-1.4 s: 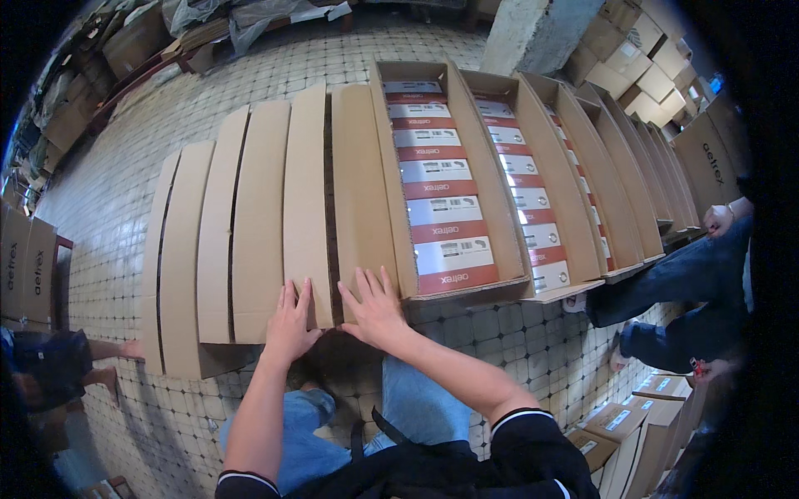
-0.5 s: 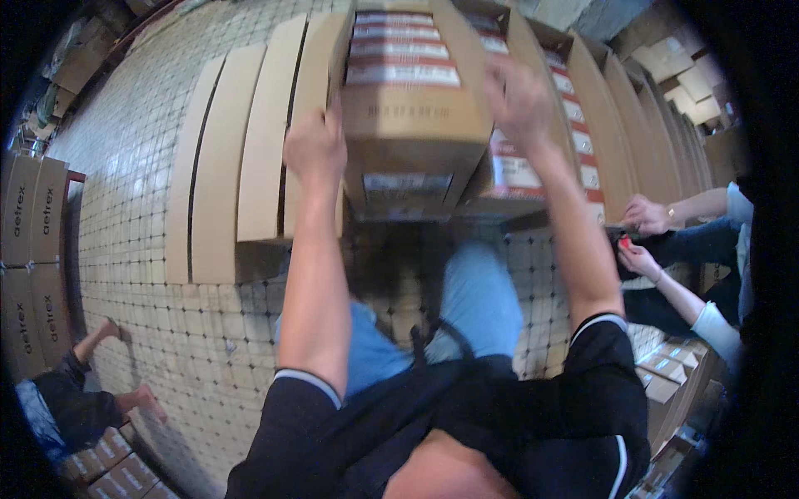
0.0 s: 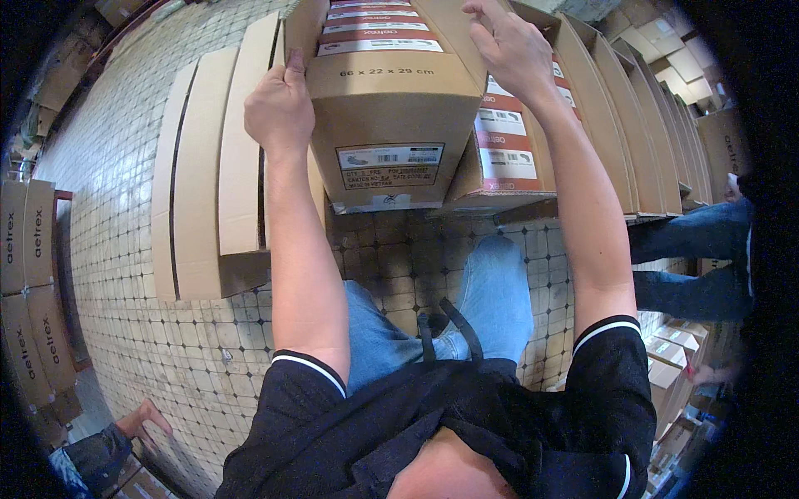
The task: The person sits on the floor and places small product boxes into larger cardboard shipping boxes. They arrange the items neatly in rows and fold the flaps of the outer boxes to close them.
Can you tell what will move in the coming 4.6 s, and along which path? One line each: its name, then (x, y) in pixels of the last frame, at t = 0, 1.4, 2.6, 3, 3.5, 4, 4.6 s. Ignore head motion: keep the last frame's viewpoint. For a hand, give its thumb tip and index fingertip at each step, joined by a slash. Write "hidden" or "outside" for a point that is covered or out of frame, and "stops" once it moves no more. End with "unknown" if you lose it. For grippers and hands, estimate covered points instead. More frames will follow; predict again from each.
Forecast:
long cardboard carton of shoe boxes: (385, 94) (377, 100) (377, 113) (380, 89) (379, 68) (379, 73) (377, 41)
left hand: (299, 52)/(295, 84) (319, 170)/(322, 167) (355, 201)/(340, 158) (341, 147)/(336, 110) (360, 15)/(363, 17) (344, 22)/(350, 30) outside
right hand: (476, 25)/(475, 11) (369, 167)/(378, 149) (437, 96)/(458, 54) (439, 75)/(462, 52) (440, 95)/(460, 64) (437, 96)/(456, 68) (438, 95)/(455, 68)

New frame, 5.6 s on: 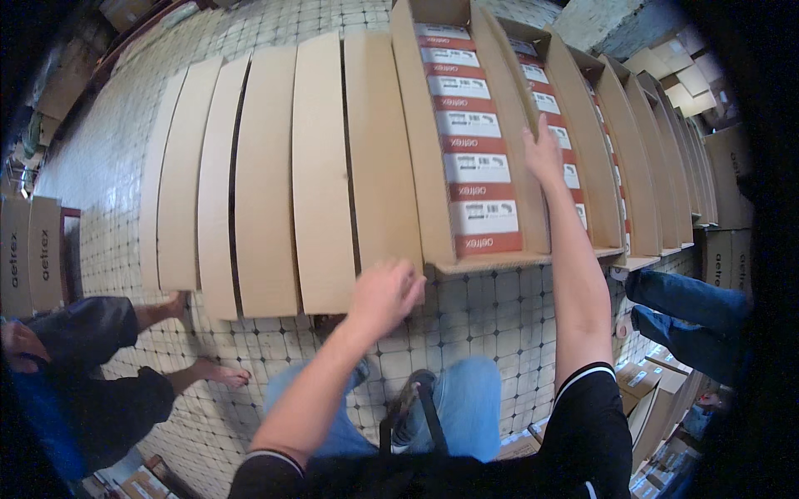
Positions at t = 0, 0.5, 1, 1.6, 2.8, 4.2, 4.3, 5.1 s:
long cardboard carton of shoe boxes: (350, 172) (353, 181) (350, 189) (337, 145) (347, 143) (349, 145) (348, 138) (353, 109)
left hand: (421, 285)/(408, 279) (334, 306)/(312, 262) (260, 216)/(255, 220) (225, 60)/(218, 78) (286, 226)/(290, 204) (324, 242)/(302, 197) (318, 229)/(302, 185) (334, 41)/(338, 49)
right hand: (524, 128)/(544, 114) (384, 301)/(378, 262) (436, 197)/(447, 169) (426, 14)/outside (351, 214)/(359, 178) (429, 189)/(427, 153) (420, 182)/(424, 142) (441, 155)/(456, 129)

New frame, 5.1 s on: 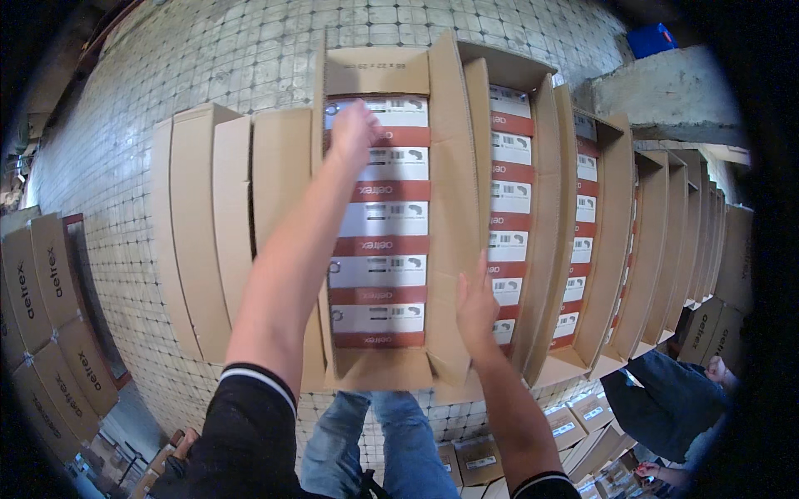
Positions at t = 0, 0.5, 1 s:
long cardboard carton of shoe boxes: (381, 225) (384, 198) (372, 210)
left hand: (360, 100)/(364, 103) (326, 19)/(335, 25) (373, 421)/(370, 419)

